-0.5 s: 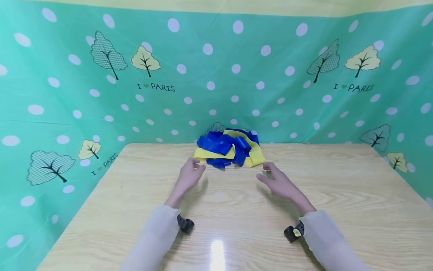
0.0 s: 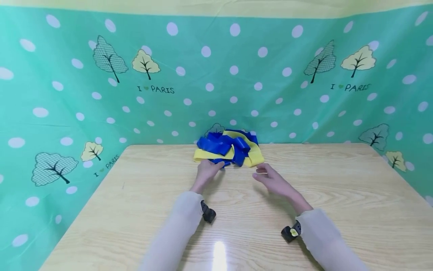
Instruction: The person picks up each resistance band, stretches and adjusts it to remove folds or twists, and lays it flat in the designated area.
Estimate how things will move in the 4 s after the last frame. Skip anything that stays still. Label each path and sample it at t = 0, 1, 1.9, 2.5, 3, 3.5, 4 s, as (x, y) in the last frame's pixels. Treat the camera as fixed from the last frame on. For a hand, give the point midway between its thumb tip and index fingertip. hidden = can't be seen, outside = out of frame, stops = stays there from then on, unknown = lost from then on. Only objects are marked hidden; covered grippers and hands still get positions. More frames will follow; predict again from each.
blue resistance band: (221, 162) (221, 162) (220, 169) (212, 172) (218, 168) (222, 163) (227, 168)
left hand: (216, 167) (214, 168) (218, 180) (209, 177) (215, 171) (216, 178) (220, 193)
right hand: (254, 171) (230, 179) (221, 176) (211, 179) (219, 166) (225, 155) (231, 152)

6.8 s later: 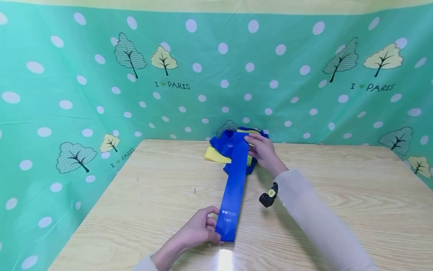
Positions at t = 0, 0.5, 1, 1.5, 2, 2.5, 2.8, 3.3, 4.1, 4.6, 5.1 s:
blue resistance band: (235, 184) (221, 189) (206, 197) (200, 200) (199, 200) (199, 199) (199, 200) (201, 203) stops
left hand: (220, 231) (207, 240) (193, 247) (185, 249) (188, 241) (183, 244) (180, 244) (177, 243) (187, 220) (197, 202) (208, 186)
right hand: (244, 135) (230, 143) (214, 151) (209, 161) (212, 160) (210, 161) (213, 159) (214, 158) (224, 153) (229, 160) (235, 167)

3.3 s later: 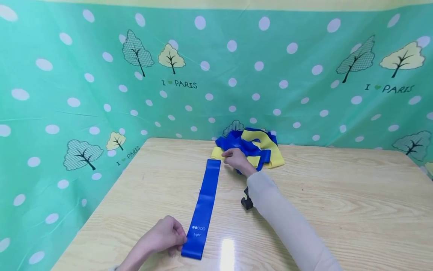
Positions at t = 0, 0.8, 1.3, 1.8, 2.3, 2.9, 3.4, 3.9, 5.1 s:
blue resistance band: (243, 174) (243, 174) (243, 174) (243, 174) (243, 174) (243, 174) (247, 167) (248, 157) (256, 142)
left hand: (181, 245) (191, 222) (202, 204) (214, 187) (226, 176) (229, 178) (242, 163) (243, 156) (246, 160)
right hand: (220, 159) (230, 154) (235, 161) (242, 169) (247, 176) (243, 185) (246, 172) (251, 155) (261, 126)

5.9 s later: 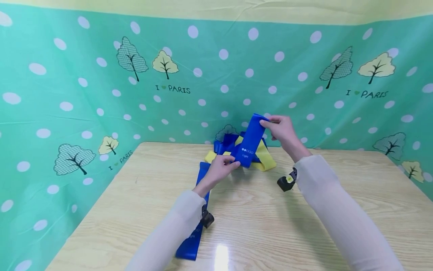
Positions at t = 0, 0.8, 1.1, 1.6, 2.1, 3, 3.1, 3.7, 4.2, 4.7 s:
blue resistance band: (252, 139) (243, 151) (245, 142) (249, 134) (251, 138) (258, 150) (258, 153) (259, 171) (251, 181) (247, 192)
left hand: (232, 166) (235, 143) (240, 129) (246, 116) (249, 122) (247, 173) (249, 177) (249, 214) (240, 234) (234, 250)
right hand: (261, 122) (249, 152) (245, 158) (246, 145) (250, 143) (260, 132) (261, 133) (263, 136) (258, 140) (254, 146)

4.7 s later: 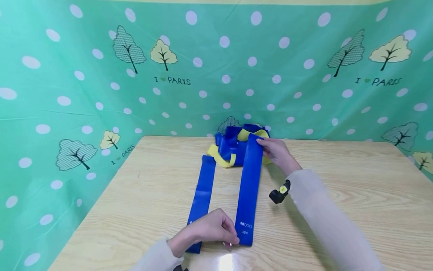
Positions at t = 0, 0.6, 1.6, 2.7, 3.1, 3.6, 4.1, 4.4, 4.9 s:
blue resistance band: (250, 187) (246, 190) (233, 203) (232, 205) (232, 205) (226, 203) stops
left hand: (236, 245) (230, 252) (224, 264) (220, 258) (219, 255) (213, 258) (208, 253) (210, 234) (214, 200)
right hand: (257, 139) (255, 139) (229, 164) (231, 156) (231, 159) (227, 155) (230, 150) (234, 147) (236, 147)

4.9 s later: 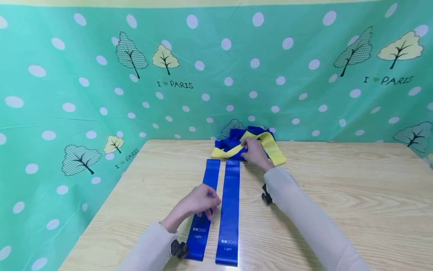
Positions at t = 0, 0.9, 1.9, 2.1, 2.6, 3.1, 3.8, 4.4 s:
blue resistance band: (237, 155) (242, 155) (252, 151) (256, 150) (268, 139) (273, 150) (271, 154) (277, 148)
yellow resistance band: (226, 153) (226, 153) (239, 143) (238, 141) (241, 145) (244, 150) (239, 150) (239, 150)
left hand: (217, 205) (228, 166) (233, 152) (233, 150) (233, 149) (238, 156) (246, 164) (256, 169)
right hand: (239, 149) (243, 155) (259, 148) (263, 148) (278, 138) (283, 149) (274, 157) (280, 149)

